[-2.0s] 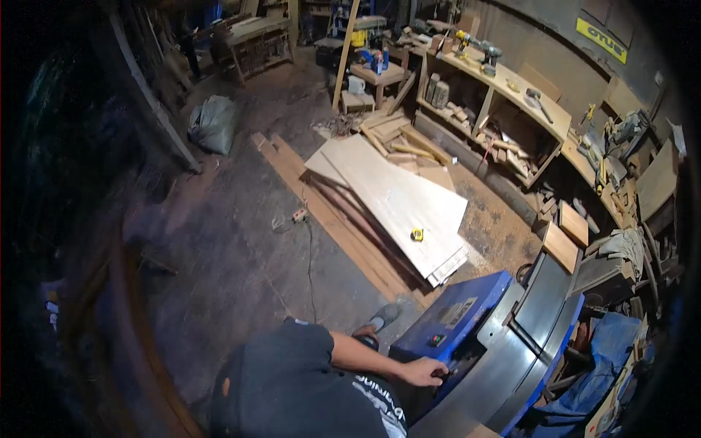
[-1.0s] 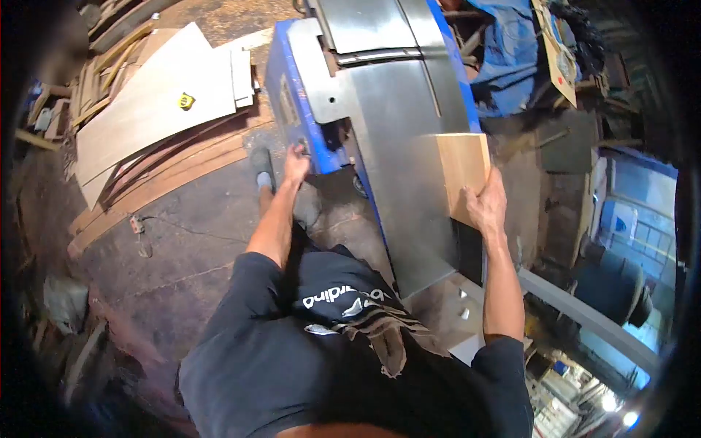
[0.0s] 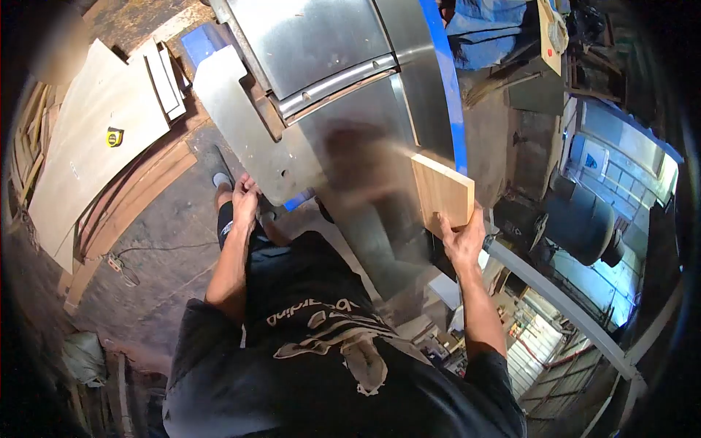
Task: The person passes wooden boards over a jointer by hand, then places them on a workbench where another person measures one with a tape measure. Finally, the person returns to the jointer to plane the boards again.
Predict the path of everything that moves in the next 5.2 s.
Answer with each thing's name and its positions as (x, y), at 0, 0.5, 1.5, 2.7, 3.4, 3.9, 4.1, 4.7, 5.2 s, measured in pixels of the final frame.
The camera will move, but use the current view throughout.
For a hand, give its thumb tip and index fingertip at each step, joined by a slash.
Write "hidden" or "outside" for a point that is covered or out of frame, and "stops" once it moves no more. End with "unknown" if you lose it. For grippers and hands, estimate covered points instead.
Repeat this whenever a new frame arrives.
short wooden board: (444, 193) (442, 189) (430, 141) (426, 115) (419, 81) (411, 53) (410, 43) (401, 20) (395, 6)
left hand: (256, 185)/(250, 175) (252, 175)/(251, 169) (237, 191)/(227, 187) (244, 184)/(235, 180) (247, 176)/(239, 172) (251, 177)/(240, 172) (253, 182)/(239, 172) (250, 175)/(241, 171) (252, 182)/(239, 174)
right hand: (443, 217)/(468, 197) (444, 210)/(469, 192) (438, 156)/(467, 139) (435, 130)/(466, 108) (425, 94)/(460, 71) (421, 68)/(455, 43) (413, 54)/(453, 31) (409, 31)/(444, 5) (400, 14)/outside

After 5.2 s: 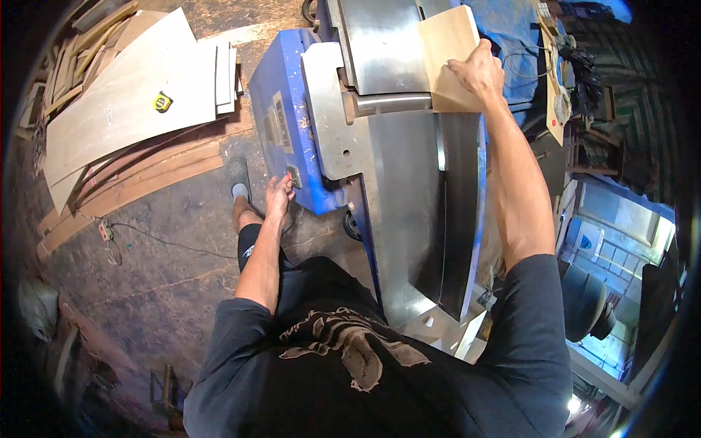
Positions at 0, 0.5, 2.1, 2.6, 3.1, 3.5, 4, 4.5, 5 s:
short wooden board: (450, 57) (450, 52) (446, 10) outside (409, 342) (363, 350) (409, 311) (414, 308) (415, 306)
short wooden board: hidden hidden outside outside (397, 122) (409, 271) (426, 292) (419, 284) (418, 283)
left hand: (287, 184)/(274, 177) (289, 187)/(276, 177) (225, 1)/(226, 9) outside (270, 114)/(281, 109) (339, 283)/(320, 254) (395, 297)/(386, 280) (392, 294)/(382, 287) (393, 296)/(385, 290)
right hand: (453, 62)/(480, 50) (451, 57)/(480, 45) (460, 34)/(472, 25) (476, 23)/(488, 22) (407, 361)/(404, 348) (371, 363)/(365, 355) (409, 316)/(420, 322) (416, 312)/(426, 318) (420, 308)/(429, 312)

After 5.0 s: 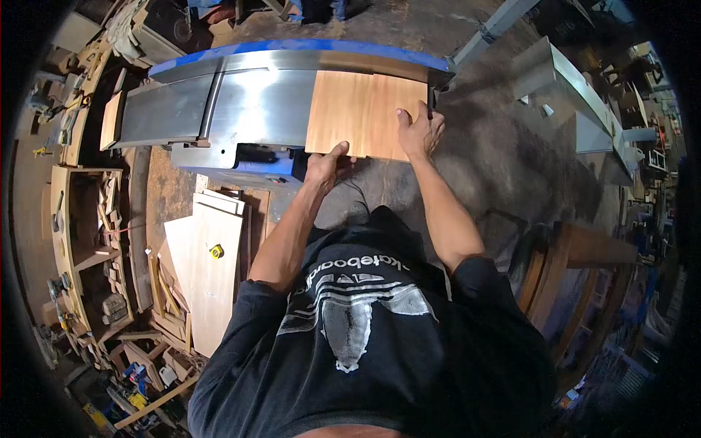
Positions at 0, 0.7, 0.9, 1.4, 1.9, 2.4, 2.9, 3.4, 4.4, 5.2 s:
short wooden board: (398, 117) (399, 117) (398, 115) (399, 115) (397, 117) (397, 113) (398, 113) (412, 120) (432, 166) (583, 179)
short wooden board: (340, 113) (341, 109) (340, 109) (344, 107) (340, 111) (338, 107) (334, 107) (357, 108) (369, 131) (578, 125)
left hand: (345, 142)/(345, 146) (340, 157)/(314, 147) (355, 155)/(331, 109) (361, 157)/(349, 114) (343, 161)/(345, 115) (338, 164)/(340, 115) (338, 142)/(312, 119) (324, 142)/(313, 140) (361, 178)/(364, 179) (569, 149)/(566, 151)
right hand: (400, 113)/(421, 103) (395, 141)/(417, 108) (387, 162)/(400, 120) (385, 161)/(397, 120) (382, 161)/(396, 119) (382, 160)/(395, 116) (401, 147)/(428, 135) (424, 150)/(433, 149) (435, 201)/(427, 196) (583, 200)/(576, 196)

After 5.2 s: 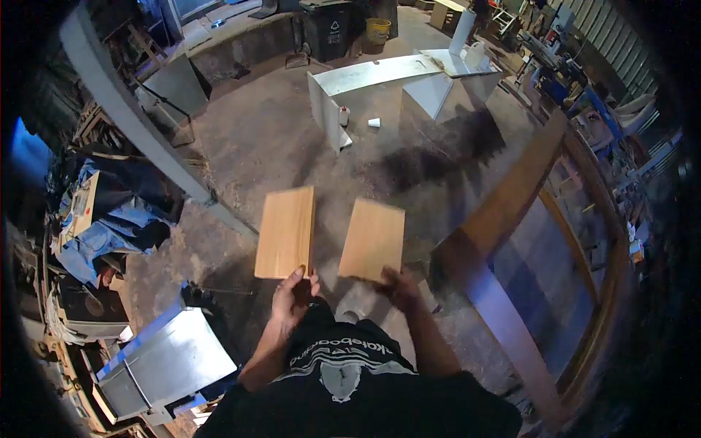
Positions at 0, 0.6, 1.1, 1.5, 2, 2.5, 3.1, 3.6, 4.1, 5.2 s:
short wooden board: (372, 241) (369, 103) (378, 67) (370, 70) (366, 67) (365, 59) (365, 61) (366, 60) (367, 63) hidden
short wooden board: (285, 232) (314, 107) (341, 78) (350, 77) (348, 77) (349, 71) (348, 69) (349, 69) (349, 68) hidden
left hand: (297, 270)/(303, 267) (322, 127)/(324, 131) (352, 94)/(351, 95) (361, 86)/(363, 92) (363, 85)/(363, 89) (356, 86)/(343, 78) (358, 84)/(348, 75) (359, 83)/(346, 76) (363, 143)/(346, 151) (368, 386)/(368, 380)
right hand: (387, 266)/(382, 264) (378, 126)/(378, 132) (386, 85)/(385, 88) (378, 85)/(382, 85) (379, 81)/(381, 77) (374, 77)/(371, 68) (375, 79)/(369, 71) (377, 77)/(370, 69) (415, 154)/(418, 157) (265, 361)/(263, 364)

